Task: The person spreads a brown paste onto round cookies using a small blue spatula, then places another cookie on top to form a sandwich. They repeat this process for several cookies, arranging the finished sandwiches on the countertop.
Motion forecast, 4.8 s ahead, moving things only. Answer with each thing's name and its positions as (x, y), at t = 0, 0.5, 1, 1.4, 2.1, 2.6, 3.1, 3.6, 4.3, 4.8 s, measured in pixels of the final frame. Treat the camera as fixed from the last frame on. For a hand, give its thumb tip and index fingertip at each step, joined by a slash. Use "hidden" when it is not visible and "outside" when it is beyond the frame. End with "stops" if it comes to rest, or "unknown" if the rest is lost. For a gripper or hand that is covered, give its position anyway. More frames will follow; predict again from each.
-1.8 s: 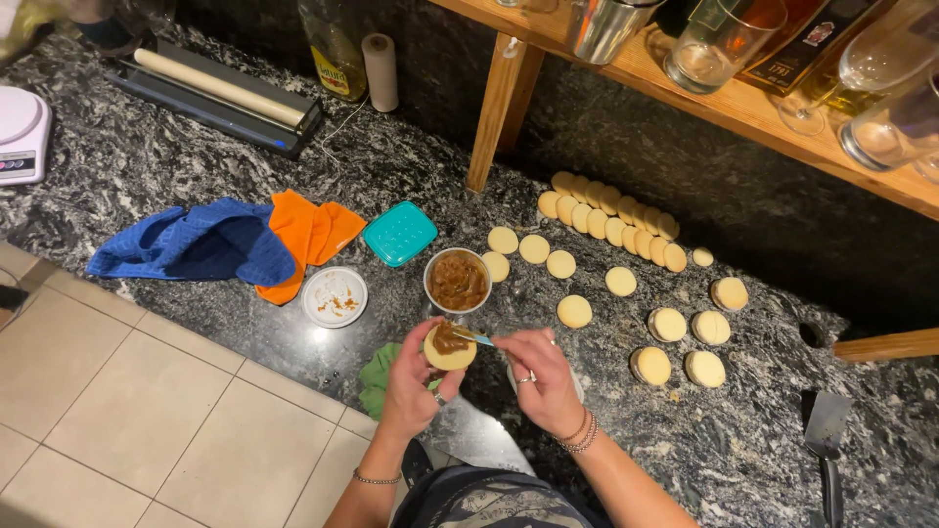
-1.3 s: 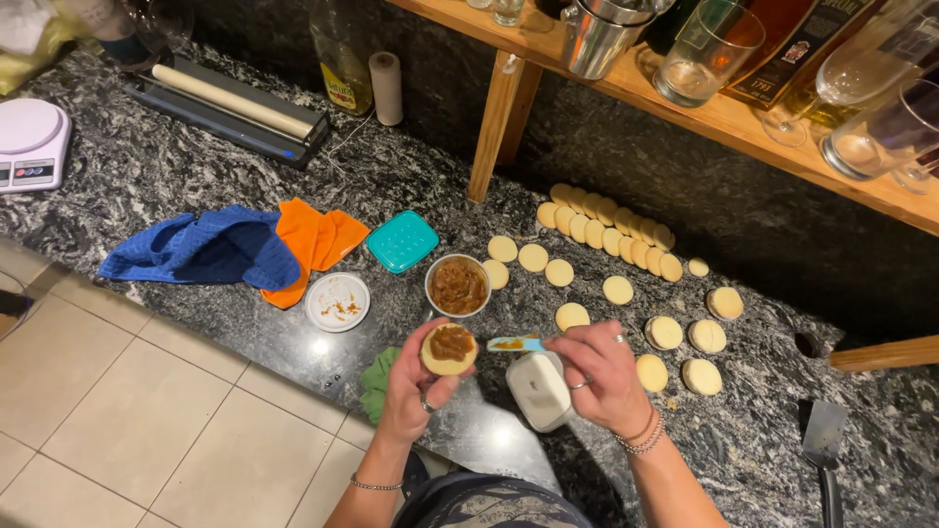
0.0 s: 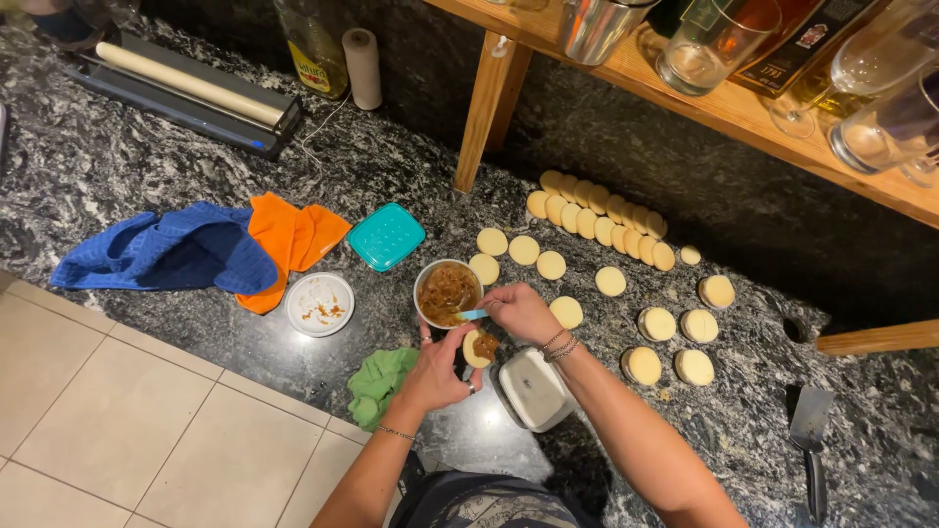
small blue spatula: (471, 314) (499, 331) (499, 383) (557, 369) (499, 395) (524, 388) (537, 371) (520, 365) (512, 385) (540, 384)
round cookie spread with brown paste: (480, 348) (456, 362) (464, 367) (458, 376) (463, 358) (482, 387) (477, 385) (483, 358) (476, 355) (498, 394)
left hand: (480, 376)/(476, 328) (467, 389)/(447, 338) (477, 394)/(457, 339) (474, 406)/(448, 346) (482, 390)/(441, 331) (496, 422)/(480, 351) (486, 423)/(468, 350) (503, 379)/(465, 332) (493, 386)/(457, 328) (503, 431)/(499, 355)
right hand: (490, 305)/(477, 307) (531, 342)/(519, 329) (546, 416)/(522, 390) (610, 401)/(592, 374) (557, 436)/(531, 396) (587, 401)/(559, 384) (598, 392)/(570, 367) (564, 404)/(547, 380) (570, 420)/(543, 389) (605, 411)/(569, 380)

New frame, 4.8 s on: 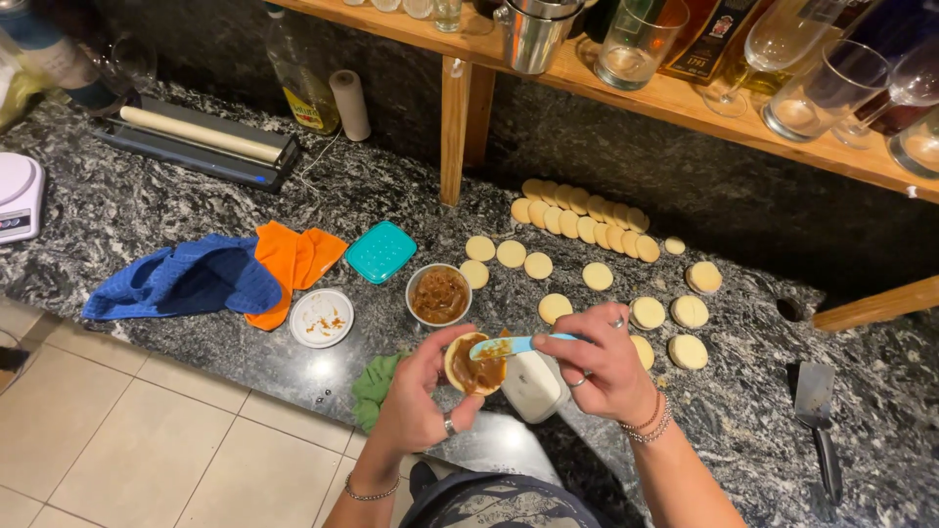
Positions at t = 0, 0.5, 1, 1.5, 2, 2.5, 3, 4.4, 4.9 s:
small blue spatula: (506, 346) (503, 338) (510, 339) (477, 358) (497, 351) (461, 304) (469, 303) stops
round cookie spread with brown paste: (475, 364) (468, 361) (468, 334) (460, 329) (456, 341) (393, 341) (422, 366) (469, 349) (482, 346)
round pale cookie: (555, 308) (555, 308) (555, 308) (555, 308) (555, 308) (555, 308) (553, 309) (490, 346) (501, 348)
left hand: (482, 397)/(474, 330) (478, 396)/(466, 328) (488, 359)/(451, 310) (482, 363)/(438, 306) (473, 372)/(448, 314) (411, 370)/(378, 319) (440, 401)/(414, 344) (472, 403)/(451, 327) (474, 422)/(465, 327)
right hand: (568, 366)/(536, 344) (568, 354)/(536, 338) (559, 372)/(540, 351) (528, 388)/(505, 367) (557, 388)/(531, 358) (491, 319)/(484, 316) (543, 321)/(556, 284) (496, 370)/(496, 327) (517, 379)/(506, 324)

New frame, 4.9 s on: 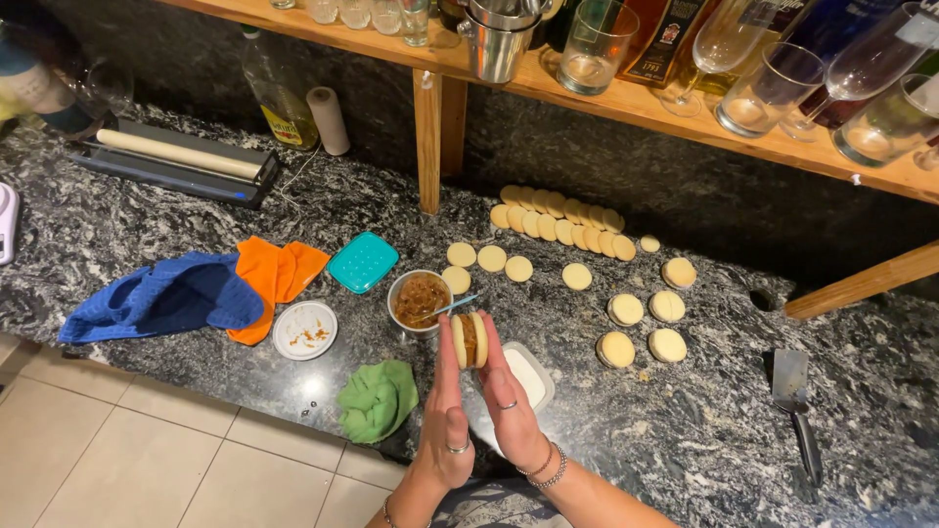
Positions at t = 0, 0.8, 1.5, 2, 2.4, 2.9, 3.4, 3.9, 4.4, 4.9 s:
round cookie spread with brown paste: (461, 340) (469, 337) (536, 347) (555, 360) (521, 372) (520, 388) (516, 378) (512, 372) (518, 386) (512, 379)
round pale cookie: (478, 340) (486, 335) (529, 350) (549, 364) (518, 374) (516, 392) (511, 380) (510, 374) (513, 387) (508, 380)
square container of white coconut: (525, 377) (525, 377) (525, 377) (517, 384) (511, 389) stops
left hand: (452, 409)/(443, 323) (460, 419)/(452, 321) (523, 422)/(459, 329) (507, 436)/(499, 349) (508, 439)/(498, 348) (512, 436)/(490, 350) (514, 439)/(487, 353) (506, 377)/(492, 348) (512, 447)/(491, 354) (511, 441)/(490, 353)
right hand: (496, 371)/(485, 320) (505, 372)/(489, 317) (522, 350)/(532, 331) (539, 367)/(561, 333) (512, 382)/(524, 335) (516, 399)/(518, 347) (517, 388)/(518, 338) (506, 392)/(513, 343) (513, 404)/(513, 353) (509, 394)/(512, 343)

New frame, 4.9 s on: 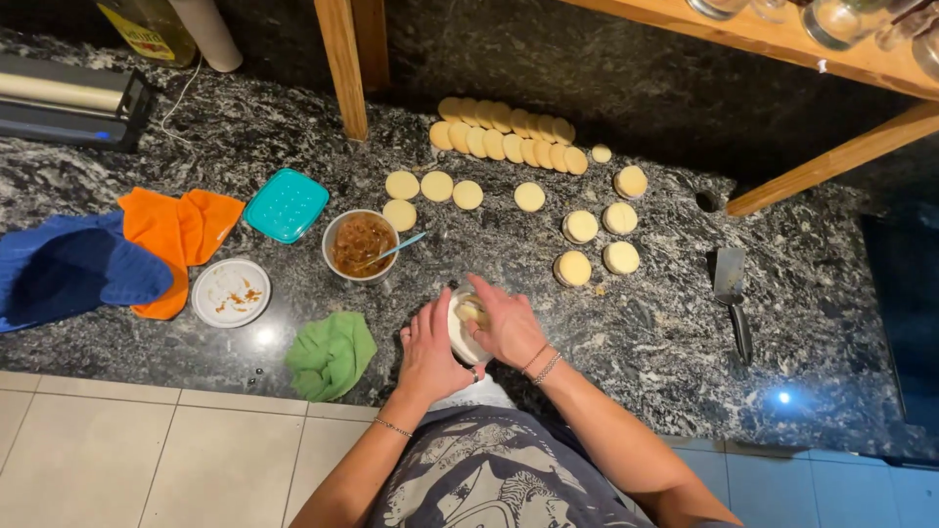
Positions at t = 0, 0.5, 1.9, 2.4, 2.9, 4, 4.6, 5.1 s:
round tub of brown paste: (361, 245) (361, 245) (361, 245) (361, 245) (361, 245) (361, 245) (361, 245) (337, 219)
round cookie spread with brown paste: (472, 312) (473, 314) (468, 309) (466, 306) (464, 318) (612, 299) hidden hidden
round pale cookie: (468, 315) (468, 317) (464, 313) (463, 309) (462, 321) (613, 297) hidden hidden
square container of white coconut: (468, 326) (465, 324) (464, 328) (462, 325) (464, 325) (467, 302) stops
left hand: (478, 374)/(446, 290) (474, 371)/(442, 291) (471, 370)/(438, 293) (471, 368)/(436, 293) (473, 368)/(436, 291) (438, 342)/(410, 302) (379, 302)/(308, 283) (375, 251)/(315, 239)
right hand: (470, 328)/(468, 276) (469, 330)/(467, 277) (470, 326)/(471, 274) (461, 316)/(471, 264) (457, 335)/(463, 284) (629, 291)/(654, 275) (469, 168)/(456, 121) (521, 207)/(519, 164)

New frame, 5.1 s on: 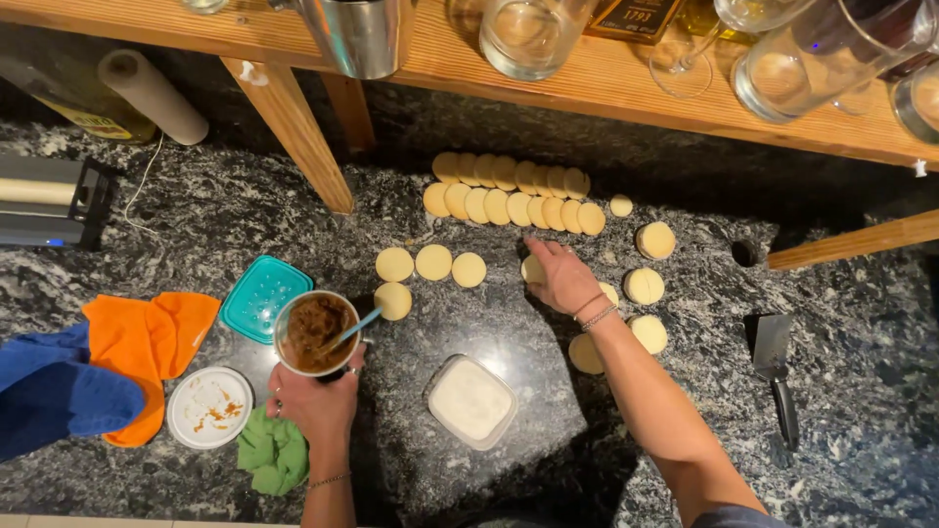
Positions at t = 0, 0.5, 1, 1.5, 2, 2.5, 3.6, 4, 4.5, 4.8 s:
small blue spatula: (355, 329) (355, 329) (355, 329) (355, 329) (355, 329) (355, 329) (355, 329) (355, 329) (355, 329) (330, 328)
round pale cookie: (534, 270) (469, 268) (438, 257) (389, 229) stops
round pale cookie: (468, 270) (464, 271) (432, 259) (386, 231) stops
round pale cookie: (433, 263) (433, 263) (426, 262) (383, 234) stops
round pale cookie: (392, 301) (400, 298) (402, 262) (389, 274) (380, 264) stops
round golden cookie: (436, 199) (436, 199) (436, 199) (436, 199) (436, 199) hidden (444, 308) (440, 306) (414, 343) (402, 374)
round golden cookie: (458, 202) (458, 202) (458, 202) (458, 202) (458, 202) hidden (463, 305) stops
round pale cookie: (477, 205) (477, 205) (477, 205) (477, 205) (476, 199) (476, 207) (496, 303) stops
round golden cookie: (497, 207) (497, 207) (497, 207) (497, 207) (494, 209) (490, 212) (515, 307) (523, 311) (536, 314) (536, 314)
left hand: (364, 357)/(296, 346) (424, 323)/(379, 281) (413, 273)/(385, 234) (407, 290)/(373, 249) (462, 240)/(461, 201) (464, 225)/(465, 189) (456, 336)/(452, 277) (450, 326)/(449, 275) (427, 366)/(408, 330) (378, 400)/(341, 384)
right hand: (530, 288)/(526, 237) (472, 289)/(460, 238) (437, 279)/(422, 220) (394, 248)/(383, 193) (485, 224)/(482, 179) (486, 231)/(481, 197) (514, 336)/(502, 281) (515, 337)/(520, 286) (462, 354)/(453, 330) (368, 312)/(347, 311)

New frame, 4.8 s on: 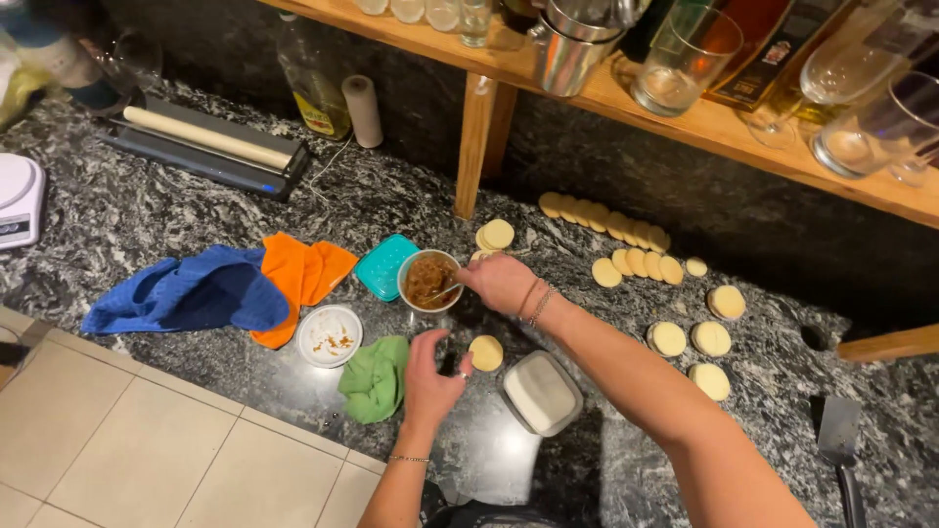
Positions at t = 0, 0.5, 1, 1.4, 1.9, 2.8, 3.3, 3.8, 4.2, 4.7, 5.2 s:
small blue spatula: (449, 287) (448, 272) (459, 293) (450, 303) (446, 322) (454, 315) (328, 331) (354, 347) (412, 312) (459, 307) (457, 315)
round tub of brown paste: (430, 280) (427, 283) (440, 307) (445, 311) (447, 308) (442, 307) (442, 307) (442, 307) (442, 307) (448, 307) (450, 304)
left hand: (469, 356)/(448, 331) (446, 308)/(399, 268) (458, 342)/(398, 295) (468, 346)/(411, 300) (472, 341)/(413, 302) (368, 352)/(305, 322) (345, 359)/(265, 318) (345, 358)/(268, 317) (350, 363)/(269, 320) (455, 334)/(415, 296) (473, 328)/(418, 298)
right hand: (480, 283)/(464, 279) (481, 270)/(474, 267) (481, 299)/(473, 293) (469, 306)/(458, 298) (459, 320)/(447, 315) (472, 325)/(461, 312) (358, 342)/(337, 331) (390, 362)/(369, 347) (441, 331)/(425, 314) (474, 310)/(462, 301) (476, 318)/(460, 314)

